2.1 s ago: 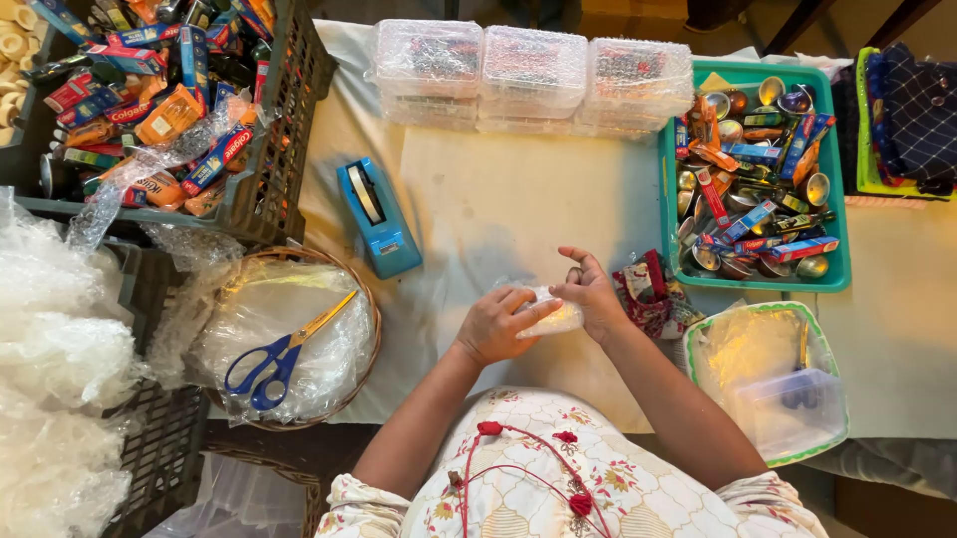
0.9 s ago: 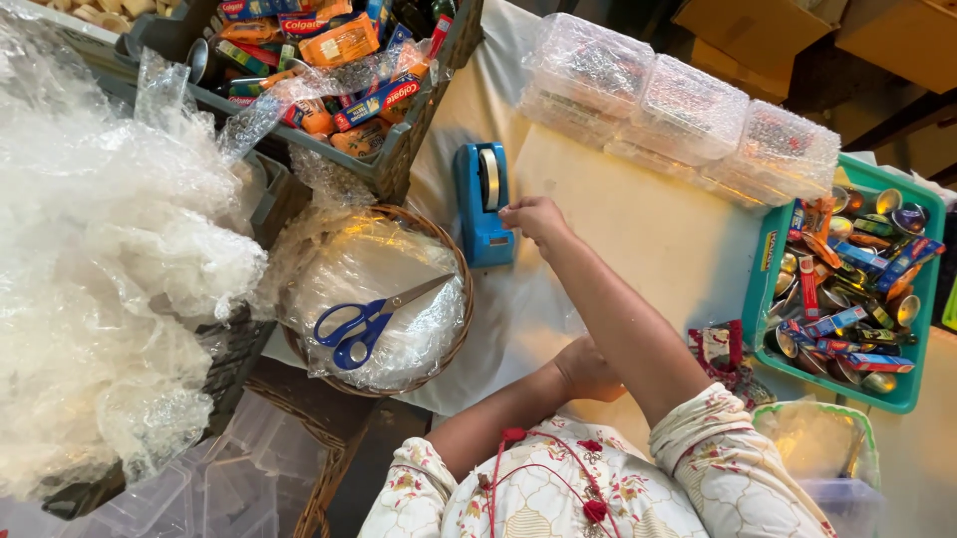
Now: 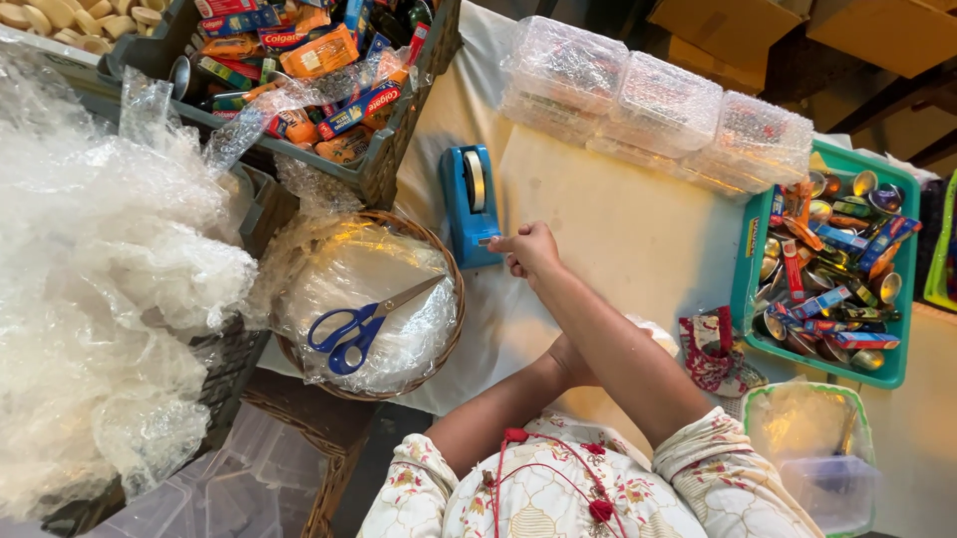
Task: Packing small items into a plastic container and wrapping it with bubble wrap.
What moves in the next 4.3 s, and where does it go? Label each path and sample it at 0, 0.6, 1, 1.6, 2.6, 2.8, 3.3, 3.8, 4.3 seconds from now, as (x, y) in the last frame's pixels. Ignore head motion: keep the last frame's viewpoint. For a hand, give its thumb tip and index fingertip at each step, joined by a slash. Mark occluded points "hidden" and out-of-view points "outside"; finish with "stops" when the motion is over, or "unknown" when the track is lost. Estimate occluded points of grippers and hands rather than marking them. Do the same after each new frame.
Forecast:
right hand: (493, 239)/(521, 229) (496, 259)/(523, 245) (483, 300)/(505, 278) (680, 334)/(705, 325) (662, 334)/(712, 302) (664, 335)/(717, 298) (667, 333)/(704, 276) (651, 322)/(658, 288) (697, 290)/(687, 277)

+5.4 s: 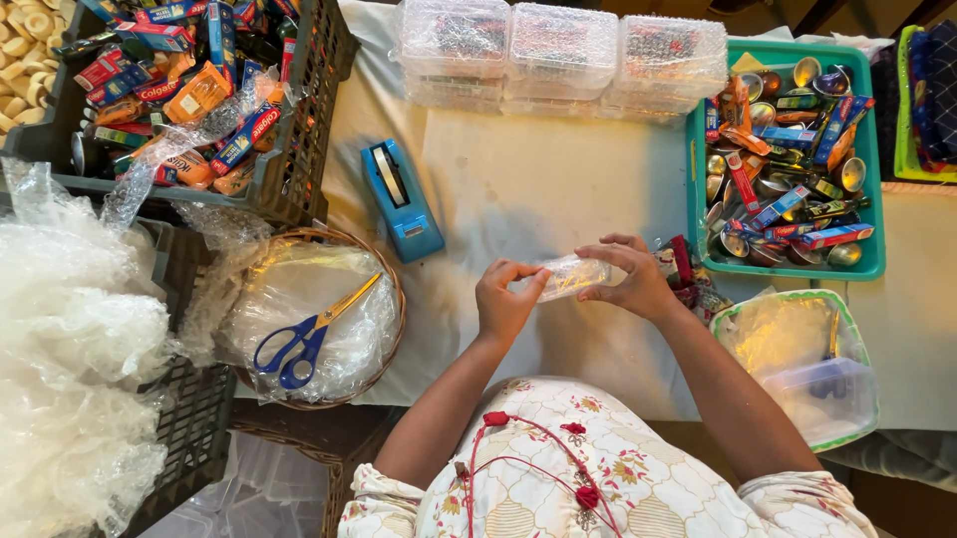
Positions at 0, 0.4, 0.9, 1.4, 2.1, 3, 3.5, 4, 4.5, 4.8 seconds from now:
bubble-wrapped clear plastic container: (568, 276) (555, 270) (554, 271) (551, 292) (534, 296) (587, 291) (566, 292) (573, 282) stops
left hand: (544, 272)/(537, 270) (538, 254)/(535, 257) (554, 287)/(542, 249) (563, 310)/(560, 285) (548, 324)/(552, 308) (565, 323)/(566, 310) (562, 318)/(559, 288) (570, 310)/(566, 275) (565, 301)/(558, 264) (566, 301)/(557, 265)
right hand: (582, 300)/(581, 253) (558, 301)/(548, 262) (563, 285)/(558, 247) (490, 232)/(489, 215) (421, 201)/(426, 198) (433, 239)/(460, 222) (480, 235)/(497, 215) (592, 274)/(613, 254) (571, 271)/(584, 237) (570, 266)/(598, 212)

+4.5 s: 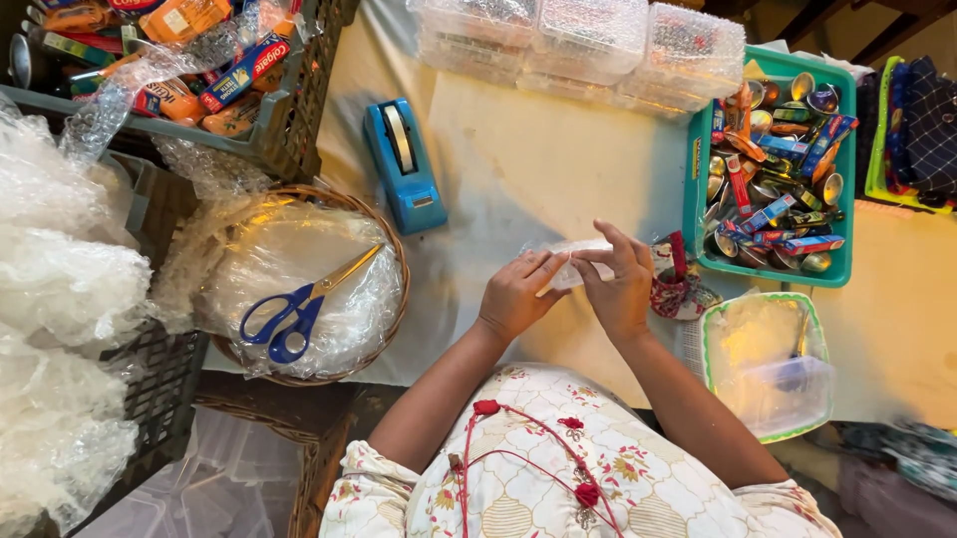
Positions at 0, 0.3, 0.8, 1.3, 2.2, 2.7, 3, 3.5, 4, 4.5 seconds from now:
bubble-wrapped clear plastic container: (573, 265) (574, 266) (566, 268) (579, 272) (536, 244) (571, 218) (567, 223) (562, 221) (617, 234) (749, 2)
left hand: (565, 290)/(564, 252) (567, 290)/(564, 253) (567, 291)/(565, 253) (566, 294)/(568, 257) (496, 243)/(479, 227) (522, 234)/(517, 243) (531, 240)/(523, 254) (575, 236)/(547, 210) (574, 242)/(534, 207) (463, 284)/(441, 272)
right hand: (575, 259)/(595, 227) (574, 255)/(613, 202) (576, 255)/(610, 204) (578, 257)/(572, 225) (642, 221)/(625, 212) (630, 251)/(614, 236) (628, 241)/(613, 241) (626, 273)/(599, 264) (652, 232)/(632, 229) (778, 15)/(761, 25)

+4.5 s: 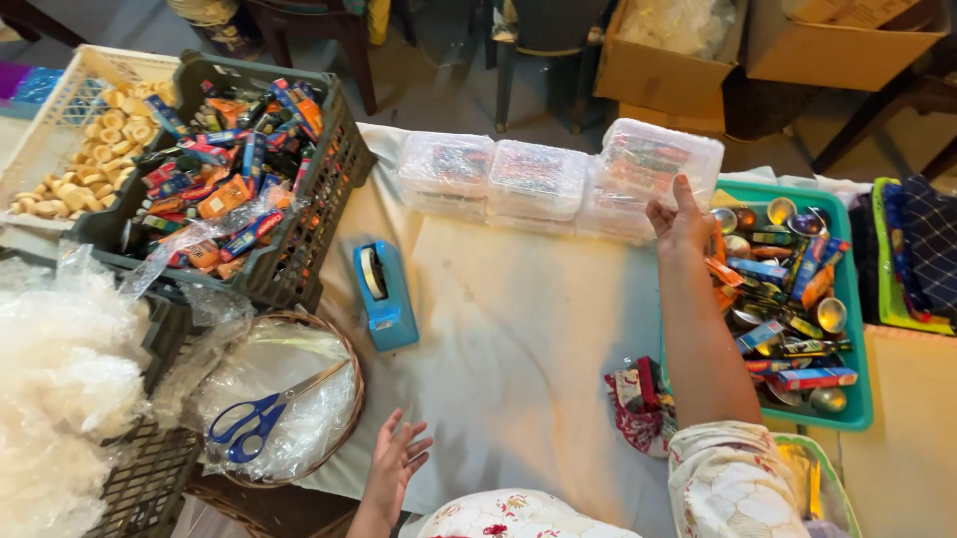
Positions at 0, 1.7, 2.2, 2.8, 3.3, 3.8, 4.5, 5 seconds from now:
bubble-wrapped clear plastic container: (658, 167) (612, 173) stops
small clear plastic bag: hidden hidden hidden hidden hidden hidden (400, 323) (502, 393)
right hand: (683, 176)/(679, 183) (699, 190)/(672, 199) (706, 176)/(671, 182) (649, 254)/(644, 242) (303, 334)/(292, 310) (302, 343)/(299, 331) (441, 329)/(443, 329) (552, 403)/(572, 384)

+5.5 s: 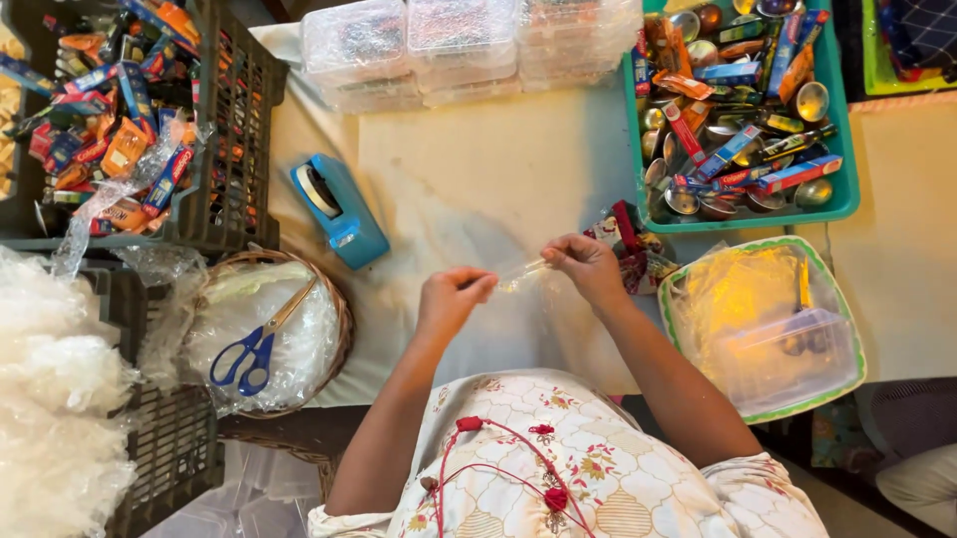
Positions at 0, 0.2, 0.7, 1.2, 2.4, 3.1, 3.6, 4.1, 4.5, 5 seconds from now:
small clear plastic bag: (514, 281) (510, 277) (501, 253) (502, 246) (510, 243) (516, 239) (513, 242) (510, 241) stops
small blue and red toothpaste box: hidden hidden hidden hidden hidden (719, 179) (718, 175) (594, 264) (553, 315) (547, 306)
left hand: (490, 279)/(491, 278) (470, 271)/(474, 272) (506, 311)/(497, 263) (507, 312)/(495, 268) (504, 314)/(513, 285) (512, 278)/(510, 276) (511, 285)/(508, 283) stops
right hand: (546, 255)/(546, 253) (548, 252)/(549, 253) (526, 243)/(532, 207) (489, 270)/(484, 236) (597, 263)/(598, 260) (723, 177)/(751, 171) (718, 182)/(744, 170) (611, 296)/(621, 281) (573, 344)/(574, 328) (567, 332)/(569, 319)

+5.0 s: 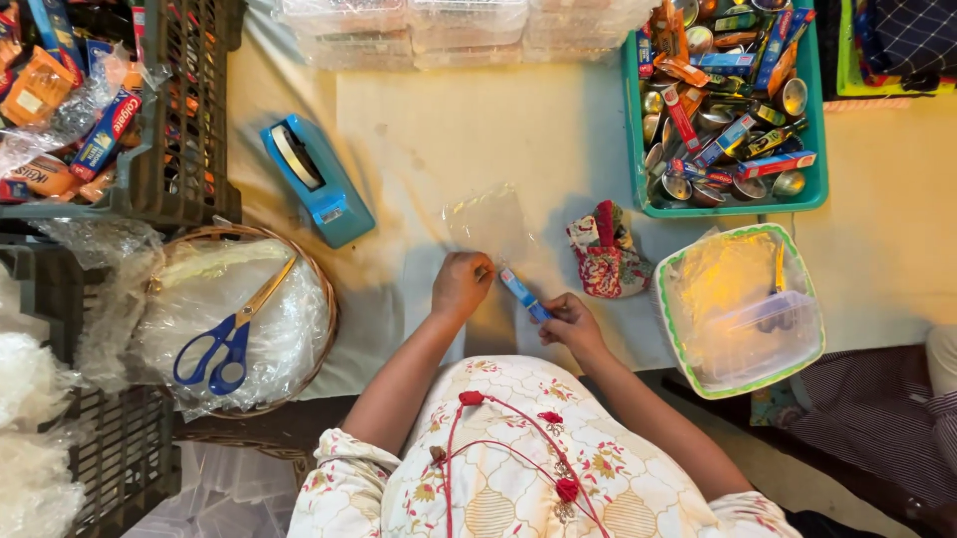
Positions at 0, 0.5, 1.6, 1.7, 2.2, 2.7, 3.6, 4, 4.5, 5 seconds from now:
small clear plastic bag: (487, 227) (493, 233) (487, 228) (483, 226) (506, 245) (497, 246) (490, 238) stops
small blue and red toothpaste box: (525, 296) (542, 307) (523, 277) (526, 276) (521, 270) (522, 253) (525, 248) (519, 244) stops
left hand: (490, 275)/(489, 270) (487, 274)/(488, 268) (487, 277)/(490, 273) (488, 278)/(490, 275) (500, 292)/(504, 290) (498, 292)/(503, 289) (511, 297)/(501, 271) (512, 301)/(505, 272) (515, 296)/(507, 277) (512, 279)/(510, 275)
right hand: (546, 322)/(547, 309) (566, 330)/(557, 314) (538, 318)/(525, 303) (538, 315)/(526, 300) (528, 302)/(535, 280) (522, 296)/(511, 278) (536, 290)/(551, 279) (535, 280)/(549, 275) (538, 275)/(545, 267) (530, 277)/(543, 265)

